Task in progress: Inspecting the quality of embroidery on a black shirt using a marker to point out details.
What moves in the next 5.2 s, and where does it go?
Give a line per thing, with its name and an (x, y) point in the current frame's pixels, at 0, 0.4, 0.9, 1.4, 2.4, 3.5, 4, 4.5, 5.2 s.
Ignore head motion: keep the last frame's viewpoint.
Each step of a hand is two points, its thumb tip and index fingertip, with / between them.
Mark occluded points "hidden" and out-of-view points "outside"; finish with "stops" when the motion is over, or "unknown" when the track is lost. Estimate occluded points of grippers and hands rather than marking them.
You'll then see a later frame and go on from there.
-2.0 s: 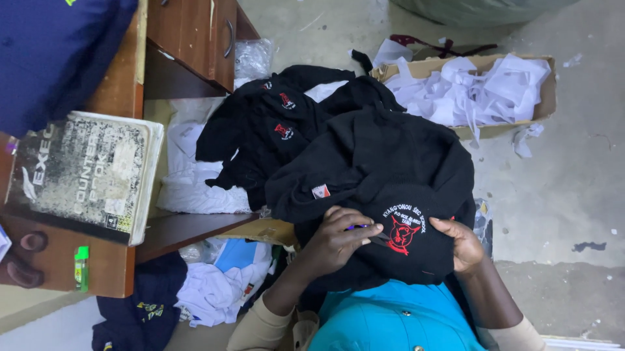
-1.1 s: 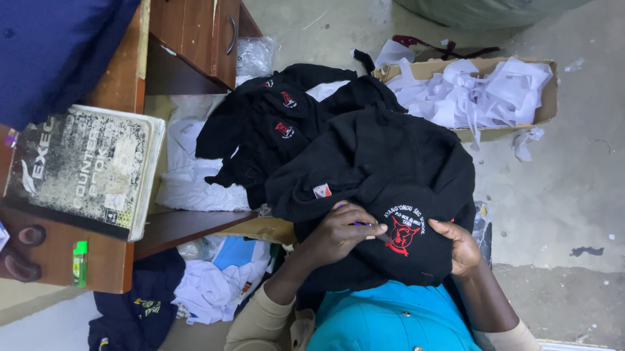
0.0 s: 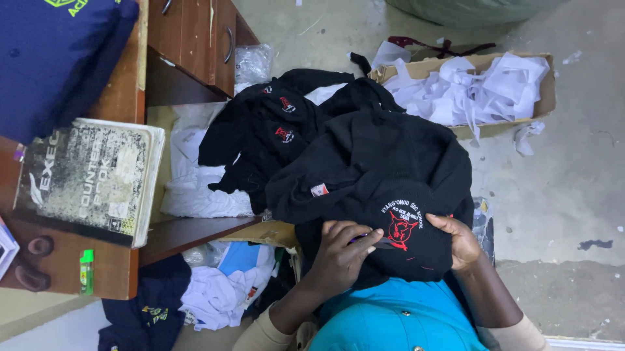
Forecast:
purple thread snips: (377, 243) (378, 243) (378, 238) (376, 238) (361, 224) (393, 239) (395, 236) (389, 233) (390, 231)
left hand: (372, 248)/(381, 232) (372, 248)/(381, 231) (373, 241)/(384, 233) (374, 240)/(386, 232) (374, 235)/(352, 202) (396, 250)/(385, 222) (396, 245)/(392, 224) (390, 242)/(379, 221) (392, 240)/(382, 220)
right hand: (433, 219)/(415, 225) (433, 219)/(415, 223) (432, 217)/(422, 222) (429, 220)/(420, 220) (435, 238)/(429, 220) (441, 228)/(436, 218) (439, 229)/(432, 218) (446, 219)/(427, 215) (445, 223)/(427, 217)

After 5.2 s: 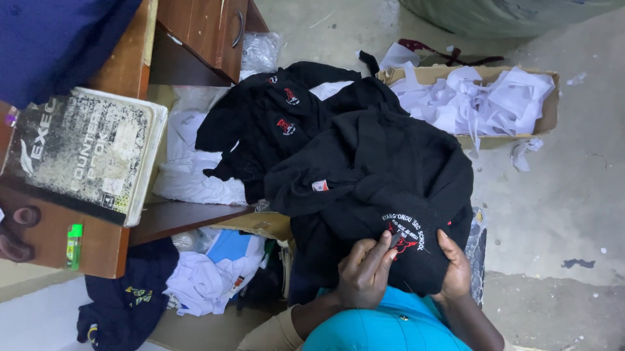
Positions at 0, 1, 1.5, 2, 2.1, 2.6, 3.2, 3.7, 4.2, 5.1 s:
purple thread snips: (394, 244) (396, 243) (394, 246) (394, 245) (397, 244) (370, 260) (314, 195) (309, 184) (264, 137) (280, 280)
black embroidered sweater: (379, 197) (378, 198) (378, 200) (379, 198) (379, 198) (377, 199) (389, 214) (366, 202) (379, 172) (473, 255)
black embroidered sweater: (273, 139) (273, 139) (273, 139) (273, 139) (273, 139) (273, 139) (273, 139) (273, 139) (262, 130) (355, 198)
left hand: (394, 253)/(387, 232) (396, 254)/(390, 232) (396, 255)/(388, 234) (395, 254)/(389, 234) (396, 255)/(389, 234) (391, 287)/(396, 266) (307, 206)/(310, 192) (313, 178)/(322, 183) (269, 129)/(253, 123) (284, 271)/(303, 290)
right hand: (443, 238)/(426, 230) (441, 237)/(423, 230) (441, 238)/(423, 232) (442, 238)/(424, 231) (442, 238)/(423, 230) (442, 239)/(429, 230) (497, 283)/(481, 258) (443, 223)/(452, 185) (347, 224)/(349, 196) (455, 194)/(425, 195)

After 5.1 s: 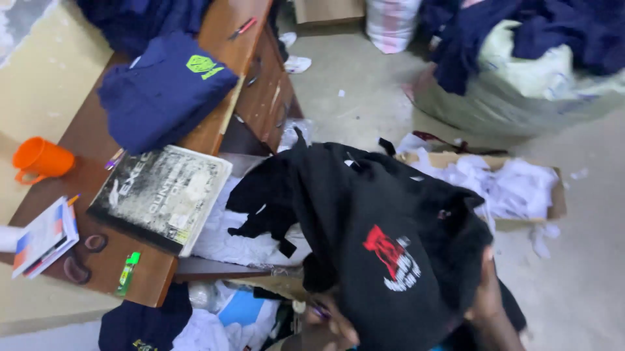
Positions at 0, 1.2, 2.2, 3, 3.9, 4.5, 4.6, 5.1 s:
purple thread snips: (318, 312) hidden (432, 340) (436, 338) (430, 328) (418, 324) (427, 327) (432, 308)
black embroidered sweater: (391, 244) (422, 276) (433, 285) (431, 282) (429, 273) (431, 278) (430, 277) (434, 275)
left hand: (322, 304)/(339, 325) (373, 296)/(373, 279) (433, 347)/(440, 313) (432, 341)/(441, 322) (448, 333)/(448, 310) (430, 337)/(419, 286) (423, 334)/(428, 297) (425, 320)/(443, 306)
right hand: (485, 249)/(456, 249) (474, 313)/(475, 297) (473, 319)/(461, 294) (470, 323)/(454, 302) (453, 317)/(449, 287) (455, 315)/(447, 290) (453, 313)/(444, 287) (463, 314)/(457, 292)

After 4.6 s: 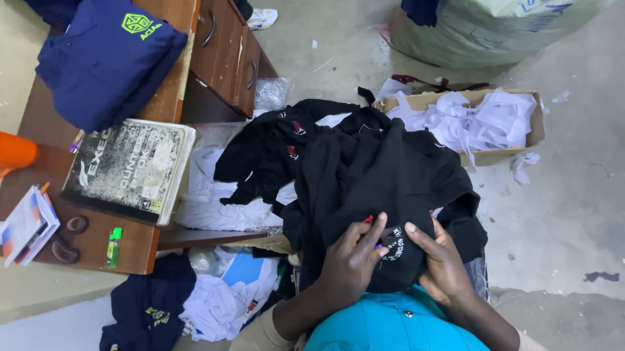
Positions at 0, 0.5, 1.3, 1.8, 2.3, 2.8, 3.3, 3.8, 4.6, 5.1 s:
purple thread snips: (384, 242) (384, 222) (386, 226) (388, 228) (393, 229) (376, 234) (387, 251) (387, 254) (385, 249) (392, 240)
left hand: (383, 250)/(381, 214) (380, 235)/(392, 217) (379, 227)/(395, 221) (380, 228)/(395, 222) (384, 231)/(400, 223) (375, 247)/(375, 219) (379, 259)/(387, 239) (379, 259)/(389, 242) (376, 254)/(386, 242) (383, 247)/(391, 233)
right hand: (409, 229)/(403, 210) (419, 229)/(415, 213) (418, 230)/(415, 212) (419, 230)/(416, 210) (420, 232)/(417, 213) (407, 271)/(405, 235) (420, 235)/(411, 225) (424, 233)/(411, 224) (422, 232)/(411, 224) (419, 237)/(409, 222)

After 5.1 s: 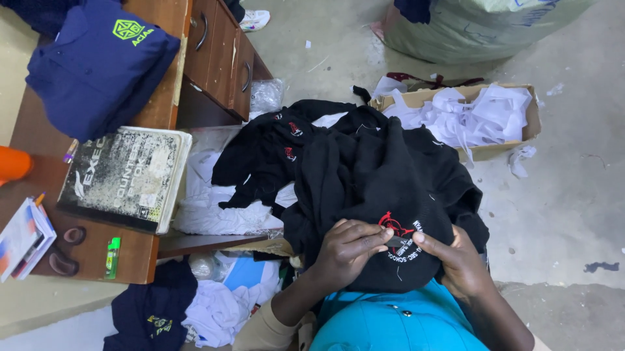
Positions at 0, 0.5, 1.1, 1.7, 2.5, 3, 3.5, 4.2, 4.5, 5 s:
purple thread snips: (393, 241) (391, 241) (390, 242) (389, 242) (383, 245) (384, 244) (384, 241) (384, 237) stops
left hand: (384, 248)/(391, 233) (385, 247)/(393, 237) (382, 249)/(391, 236) (382, 248)/(389, 231) (377, 253)/(378, 233) (382, 251)/(380, 232) (378, 248)/(380, 233) (377, 242)/(378, 230) stops
right hand: (419, 237)/(409, 222) (421, 237)/(410, 227) (420, 238)/(411, 227) (419, 238)/(410, 229) (434, 236)/(416, 221) (434, 235)/(418, 224) (435, 238)/(418, 230) (435, 240)/(418, 232) stops

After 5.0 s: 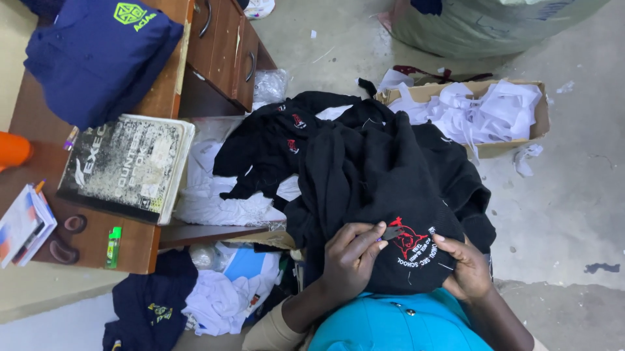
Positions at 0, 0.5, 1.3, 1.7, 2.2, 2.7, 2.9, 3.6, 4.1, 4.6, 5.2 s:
purple thread snips: (387, 235) (390, 239) (383, 237) (386, 256) (389, 255) (388, 252) (392, 253) (389, 247) (389, 259) (396, 252) (396, 246)
left hand: (384, 242)/(383, 225) (385, 244)/(388, 230) (384, 246)/(382, 228) (394, 264)/(391, 243) (395, 261)/(390, 241) (393, 259)/(387, 239) (395, 260)/(390, 240) (390, 255)/(385, 238) (391, 261)/(391, 245) (397, 255)/(409, 239) (396, 260)/(407, 240)
right hand: (438, 241)/(424, 235) (437, 241)/(422, 224) (438, 239)/(422, 224) (440, 236)/(426, 231) (438, 236)/(429, 228) (437, 235)/(426, 231) (435, 236)/(425, 229) (434, 238)/(423, 229) (434, 236)/(419, 221) (430, 239)/(426, 221) (429, 238)/(425, 223)

